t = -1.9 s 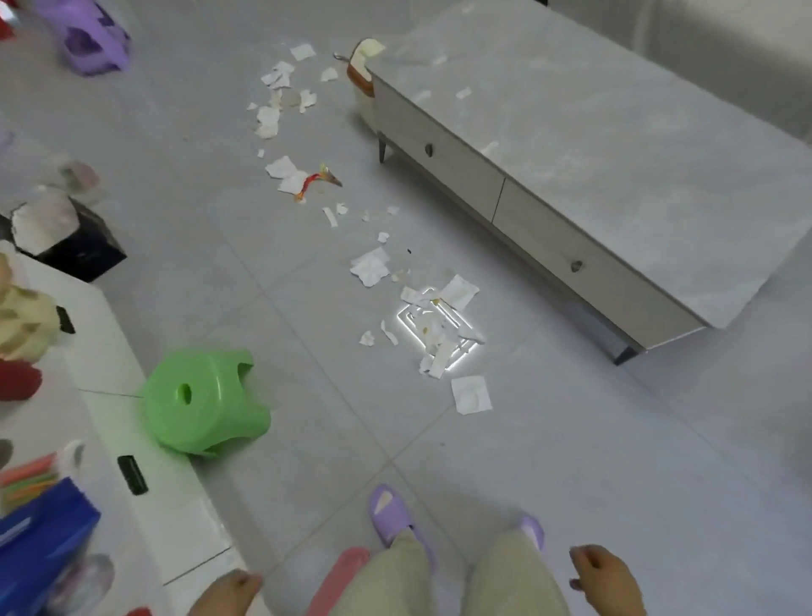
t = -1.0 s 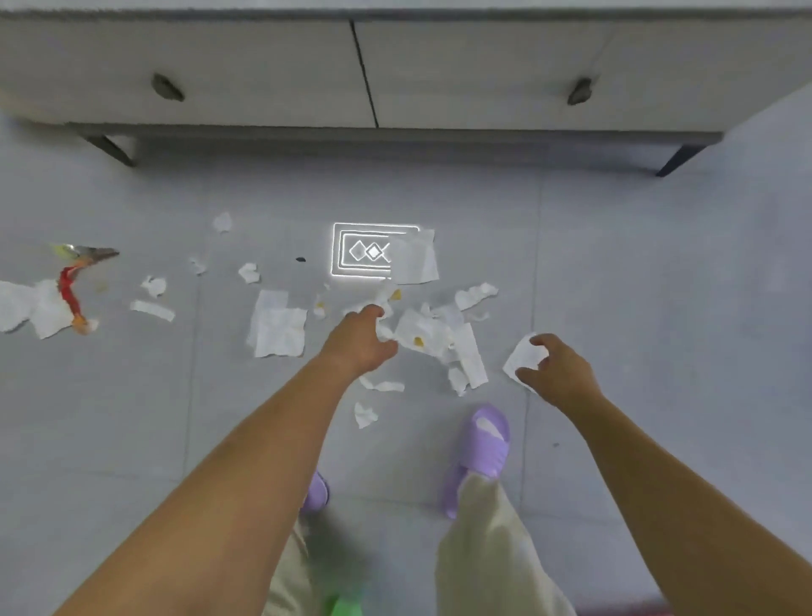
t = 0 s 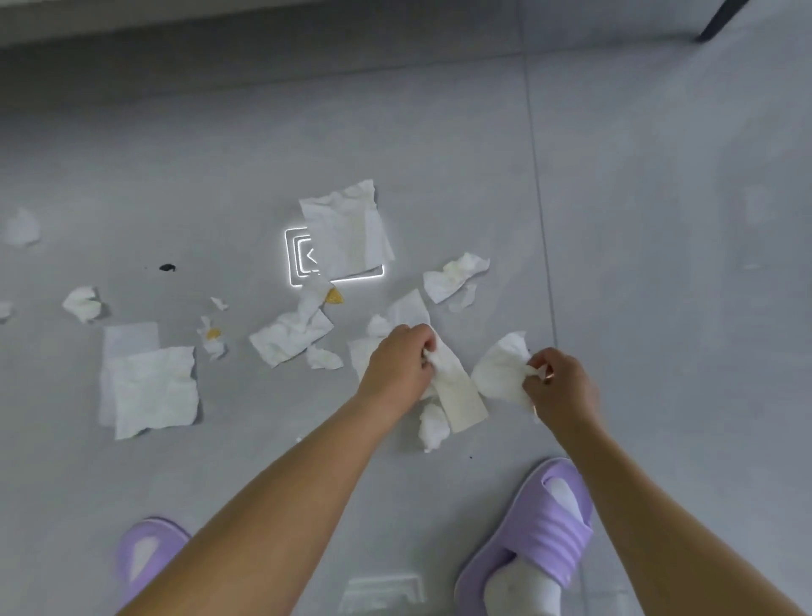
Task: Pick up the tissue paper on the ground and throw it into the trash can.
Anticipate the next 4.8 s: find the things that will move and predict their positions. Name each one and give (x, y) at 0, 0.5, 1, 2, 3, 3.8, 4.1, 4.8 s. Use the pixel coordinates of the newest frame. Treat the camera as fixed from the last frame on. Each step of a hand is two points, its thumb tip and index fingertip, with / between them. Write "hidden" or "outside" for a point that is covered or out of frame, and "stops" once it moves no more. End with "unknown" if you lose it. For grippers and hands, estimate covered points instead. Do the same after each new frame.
square white tissue: (506, 370) (286, 403) hidden outside outside hidden hidden hidden
bunch of long white tissues: (429, 362) (184, 395) hidden outside outside hidden hidden hidden
left hand: (419, 357)/(429, 353) (32, 392)/(58, 362) unknown
right hand: (533, 382)/(525, 369) (356, 420)/(298, 407) unknown

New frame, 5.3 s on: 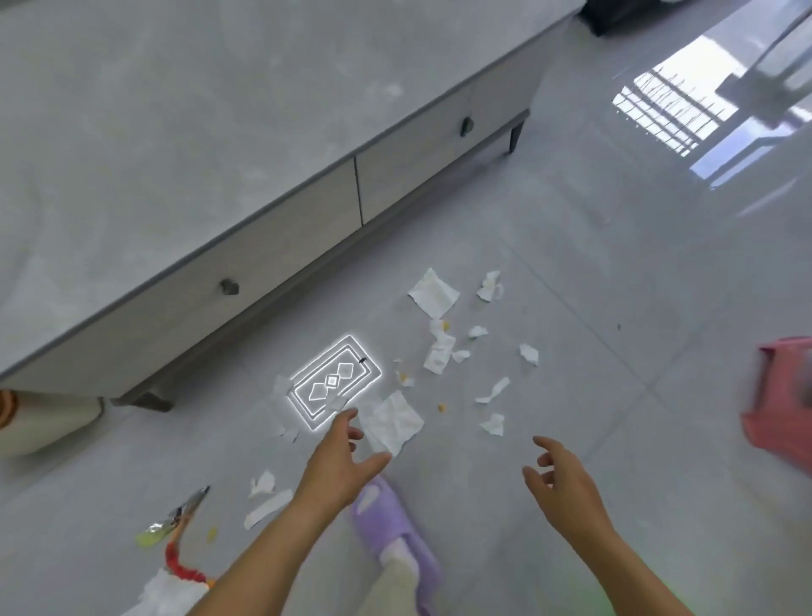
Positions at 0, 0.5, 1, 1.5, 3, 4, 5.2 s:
folded white tissue bunch: (433, 293) (433, 293) (433, 293) (439, 305) (436, 346) (278, 409) outside
crumpled white tissue scrap: (490, 286) (490, 286) (490, 286) (487, 299) (492, 317) (348, 346) outside
left hand: (389, 451)/(360, 408) (431, 301)/(410, 278) (441, 292)/(430, 278) (432, 300)/(436, 300) (433, 353)/(434, 351) (283, 430)/(277, 420) outside
right hand: (526, 468)/(532, 439) (533, 319)/(534, 308) (503, 293)/(505, 282) (491, 302)/(486, 301) (492, 322)/(488, 319) (350, 352)/(345, 350) outside

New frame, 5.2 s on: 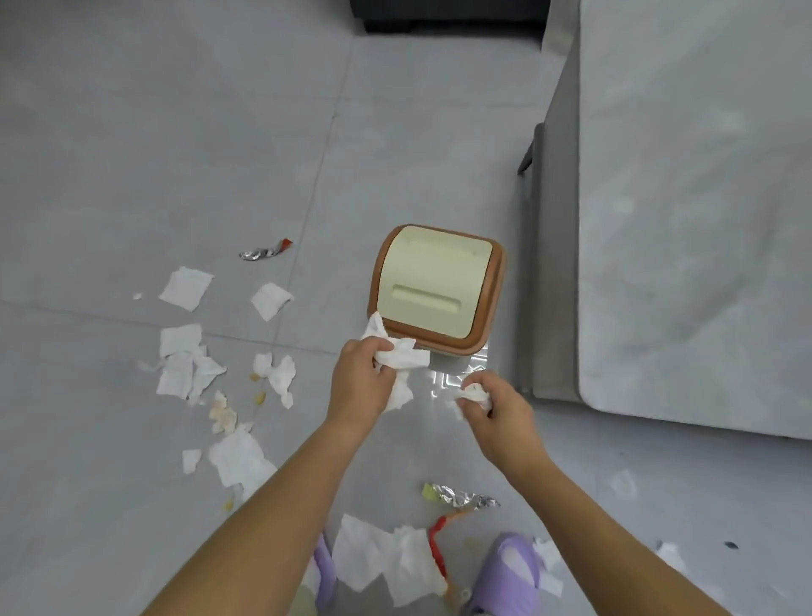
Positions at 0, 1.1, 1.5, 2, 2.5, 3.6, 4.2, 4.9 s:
small stained tissue scrap: hidden hidden hidden outside outside outside outside (786, 612)
cream swing lid of trash can: (434, 281) (443, 249) (429, 290) stops
left hand: (389, 358)/(392, 346) (407, 307)/(416, 293) (387, 332)/(394, 312) (433, 511)/(446, 454) outside outside outside/(789, 610) (768, 604)/outside
right hand: (462, 396)/(459, 390) (441, 323)/(449, 317) (450, 357)/(447, 336) outside/(562, 583) outside outside outside outside

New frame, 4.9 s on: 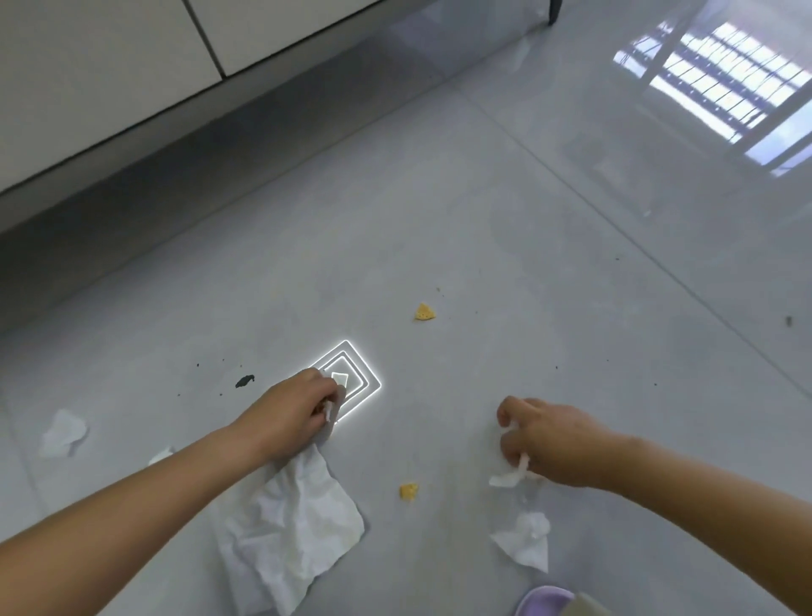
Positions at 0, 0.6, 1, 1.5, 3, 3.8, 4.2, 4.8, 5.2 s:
small stained tissue scrap: (332, 399) (303, 383) (255, 382) (67, 349) hidden hidden hidden hidden hidden
small wad of tissue scraps: (514, 470) (425, 327) (416, 319) (156, 323) hidden hidden hidden hidden hidden
large white tissue sheet: (292, 530) (292, 530) (292, 530) (292, 530) (292, 530) (292, 530) (292, 530) (292, 530) (311, 525)
left hand: (318, 408)/(329, 414) (292, 383)/(305, 374) (251, 385)/(264, 378) (100, 349)/(87, 336) outside outside (81, 438)/(78, 402) (182, 464)/(186, 463) (290, 518)/(299, 504)
right hand: (524, 452)/(510, 455) (438, 322)/(423, 309) (428, 319)/(421, 308) (157, 328)/(155, 313) outside outside (282, 403)/(280, 369) (326, 367)/(329, 373) (351, 414)/(350, 419)

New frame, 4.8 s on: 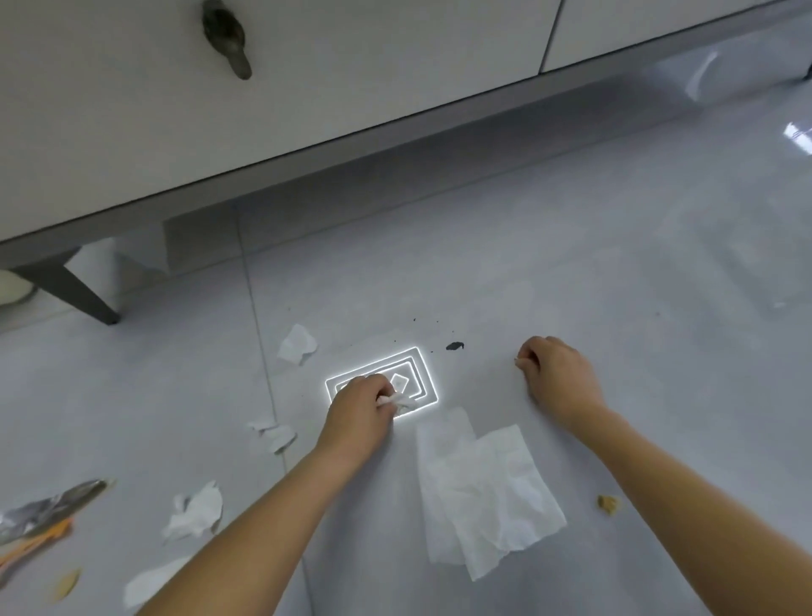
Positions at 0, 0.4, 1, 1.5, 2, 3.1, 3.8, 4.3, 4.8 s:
large white tissue sheet: (488, 495) (511, 500) (522, 514) (524, 504) (396, 430) outside outside hidden hidden
small torn tissue piece: (742, 607) (742, 607) (742, 607) (741, 611) (472, 400) outside outside hidden hidden
left hand: (390, 403)/(391, 403) (486, 487)/(491, 477) (497, 488)/(502, 488) (498, 473)/(503, 477) (379, 400)/(385, 399) outside outside outside outside
right hand: (525, 356)/(525, 363) (565, 407)/(567, 411) (601, 501)/(606, 484) (711, 593)/(730, 598) (454, 426)/(475, 427) outside outside outside outside

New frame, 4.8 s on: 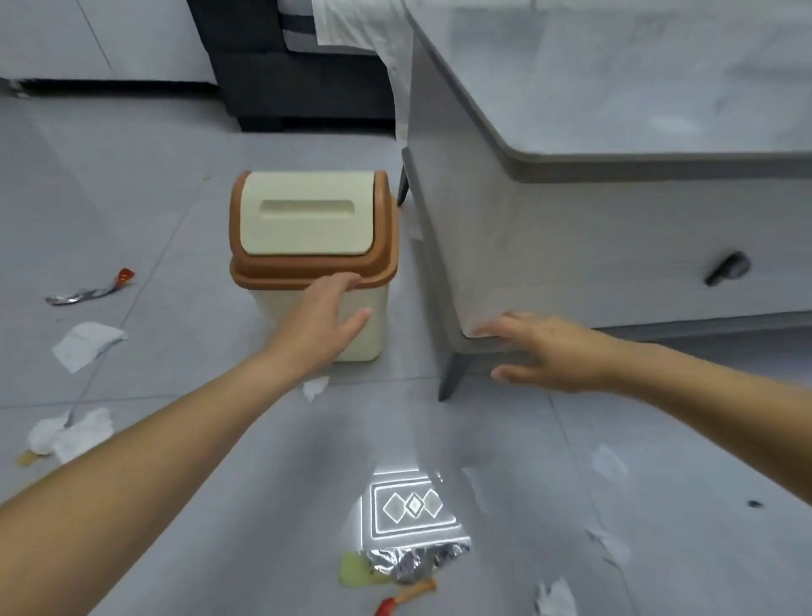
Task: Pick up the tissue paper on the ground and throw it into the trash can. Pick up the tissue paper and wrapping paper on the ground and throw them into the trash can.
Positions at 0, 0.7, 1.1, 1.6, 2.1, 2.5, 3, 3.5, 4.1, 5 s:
crumpled tissue bits: (556, 598) (556, 598) (556, 595) outside outside outside (384, 582) (391, 547) (349, 521) (299, 241)
small white tissue scrap: (609, 462) (609, 462) (613, 488) (580, 523) (539, 565) (406, 615) hidden hidden (382, 488) (305, 240)
silver and green foil wrapper: (405, 561) (405, 561) (405, 561) (405, 561) (405, 561) (405, 561) (390, 533) (385, 525) (348, 471) (303, 201)
red and orange wrapper strip: (396, 601) (396, 601) (396, 601) (396, 601) (396, 601) outside outside outside outside hidden
cream swing lid of trash can: (307, 212) (307, 212) (307, 212) (307, 212) (307, 212) (307, 212) (307, 212) (307, 212) (307, 212) (319, 179)
left hand: (370, 306)/(360, 273) outside/(578, 581) (542, 582)/(540, 585) outside outside outside (370, 574)/(378, 568) (391, 545)/(373, 520) (350, 502)/(360, 462) (234, 395)/(189, 360)
right hand: (493, 370)/(471, 328) (613, 498)/(614, 451) (622, 489)/(611, 487) (609, 563)/(603, 565) (549, 561)/(540, 563) (413, 601)/(407, 605) (412, 558)/(409, 567) (395, 542)/(391, 531) (369, 503)/(353, 488) (305, 239)/(299, 234)

